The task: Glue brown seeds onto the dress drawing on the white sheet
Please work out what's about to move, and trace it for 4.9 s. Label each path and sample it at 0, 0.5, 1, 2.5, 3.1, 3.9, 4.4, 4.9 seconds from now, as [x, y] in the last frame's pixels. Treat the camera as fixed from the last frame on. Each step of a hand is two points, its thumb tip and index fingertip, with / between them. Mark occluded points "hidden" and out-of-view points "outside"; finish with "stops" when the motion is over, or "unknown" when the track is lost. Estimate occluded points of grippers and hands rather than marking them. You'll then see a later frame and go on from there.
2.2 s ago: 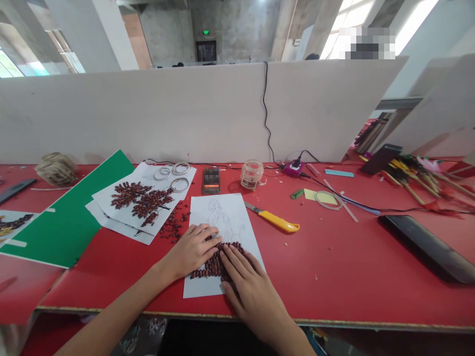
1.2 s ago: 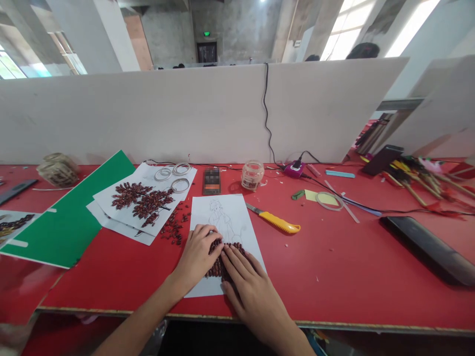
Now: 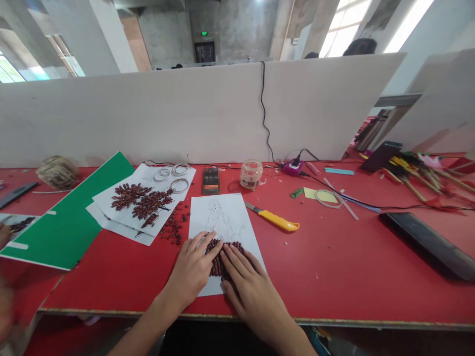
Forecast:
brown seed: hidden hidden hidden hidden [207, 235] [223, 240] stops
left hand: [207, 254]/[222, 242] [216, 263]/[225, 240] [218, 266]/[224, 239] [184, 222]/[189, 225] [220, 238]/[224, 240] [218, 240]/[223, 244] [217, 243]/[226, 242] [219, 244]/[224, 242]
right hand: [229, 279]/[218, 251] [228, 280]/[220, 248] [216, 281]/[219, 246] [227, 272]/[229, 242] stops

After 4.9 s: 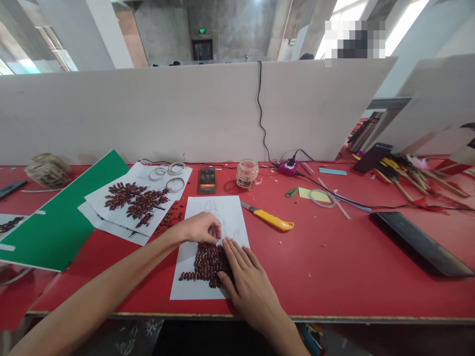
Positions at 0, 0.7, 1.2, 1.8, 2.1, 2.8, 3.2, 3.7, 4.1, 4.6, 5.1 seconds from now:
brown seed: hidden hidden hidden [193, 232] [221, 231] [218, 242] [216, 244] hidden hidden hidden hidden
left hand: [214, 243]/[219, 241] [221, 271]/[225, 242] [216, 269]/[222, 242] [193, 231]/[196, 234] [222, 231]/[223, 226] [207, 219]/[211, 222] [205, 218]/[210, 223] [209, 258]/[218, 247] [210, 270]/[219, 253] [194, 257]/[204, 247] [176, 238]/[183, 240]
right hand: [221, 271]/[222, 239] [223, 272]/[220, 242] [224, 270]/[221, 242] [225, 269]/[225, 238] [233, 245]/[225, 229] [224, 241]/[219, 238] [221, 246]/[217, 243] [226, 253]/[212, 243] [225, 253]/[211, 247] [224, 262]/[214, 243] [231, 252]/[219, 235]

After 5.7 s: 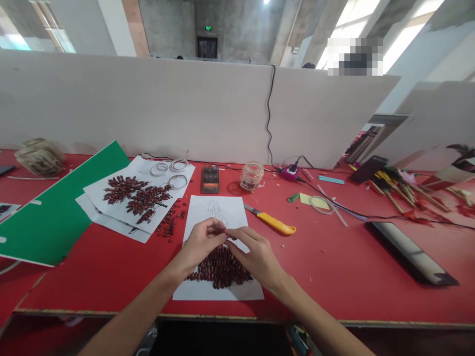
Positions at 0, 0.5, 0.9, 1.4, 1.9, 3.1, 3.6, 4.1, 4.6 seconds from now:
brown seed: [224, 230] [226, 241] [227, 242] hidden hidden hidden hidden hidden hidden
left hand: [230, 233]/[226, 229] [199, 224]/[201, 225] [185, 230]/[188, 228] [177, 241]/[182, 240] [185, 242]/[191, 249] [201, 231]/[204, 235] [196, 238]/[201, 242] [192, 245]/[197, 245] [169, 270]/[173, 273]
right hand: [231, 241]/[224, 234] [228, 240]/[226, 239] [234, 242]/[227, 239] [234, 255]/[221, 246] [240, 248]/[227, 236] [230, 246]/[226, 245] [244, 251]/[229, 245] [243, 250]/[226, 246] [249, 242]/[234, 233]

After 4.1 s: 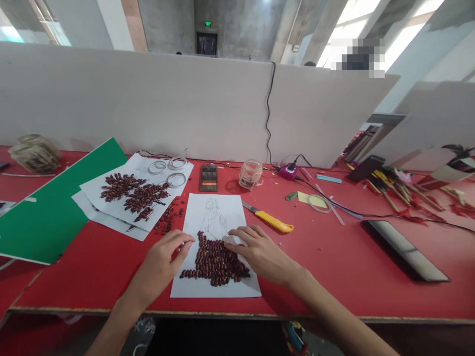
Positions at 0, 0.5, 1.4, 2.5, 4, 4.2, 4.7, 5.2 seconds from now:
brown seed: hidden [167, 270] [221, 247] [225, 242] hidden hidden hidden hidden
left hand: [189, 243]/[195, 244] [166, 269]/[171, 271] [221, 247]/[218, 243] [184, 234]/[184, 232] [196, 258]/[206, 243] [168, 236]/[174, 233] unknown
right hand: [241, 249]/[223, 245] [247, 240]/[232, 232] [226, 255]/[218, 248] [231, 244]/[227, 242] [230, 267]/[217, 248] [229, 269]/[216, 247] [247, 251]/[233, 235] [240, 232]/[230, 221]

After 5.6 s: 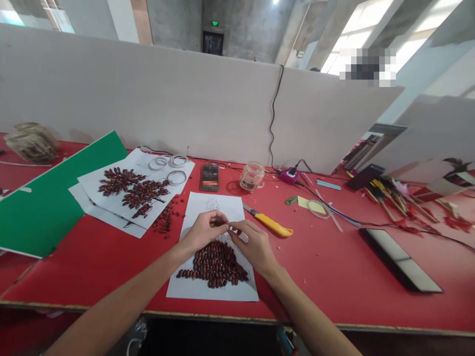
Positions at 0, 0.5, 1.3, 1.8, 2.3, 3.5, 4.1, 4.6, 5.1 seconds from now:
brown seed: [229, 226] [234, 235] [229, 243] [227, 245] hidden hidden hidden hidden hidden
brown seed: hidden hidden hidden hidden hidden hidden [229, 219] [232, 241] [233, 244]
left hand: [233, 227]/[227, 223] [223, 214]/[221, 215] [214, 205]/[214, 205] [214, 206]/[215, 206] [184, 180]/[187, 180] [198, 206]/[201, 205] [226, 216]/[224, 212] [199, 197]/[201, 196] [199, 197]/[200, 196]
right hand: [232, 231]/[227, 228] [238, 234]/[234, 235] [237, 244]/[228, 244] [232, 249]/[230, 255] [229, 259]/[218, 255] [238, 230]/[226, 221] [234, 225]/[231, 222] [234, 244]/[228, 241] [246, 248]/[230, 246]

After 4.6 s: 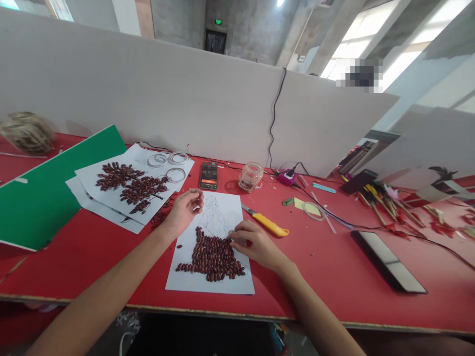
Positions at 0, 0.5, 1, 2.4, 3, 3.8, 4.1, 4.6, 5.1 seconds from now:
brown seed: hidden hidden hidden hidden hidden [236, 226] [240, 236] [232, 241] [231, 243]
left hand: [199, 194]/[200, 194] [199, 195]/[199, 194] [201, 195]/[201, 195] [162, 178]/[164, 177] [178, 211]/[179, 215] [239, 226]/[233, 219] [233, 216]/[230, 214] [217, 203]/[219, 203] [217, 204]/[221, 205]
right hand: [232, 242]/[226, 239] [243, 246]/[228, 244] [242, 246]/[227, 244] [236, 259]/[221, 250] [246, 240]/[233, 234] [240, 231]/[235, 227] [242, 237]/[239, 237] [236, 242]/[231, 240] [239, 250]/[230, 247]

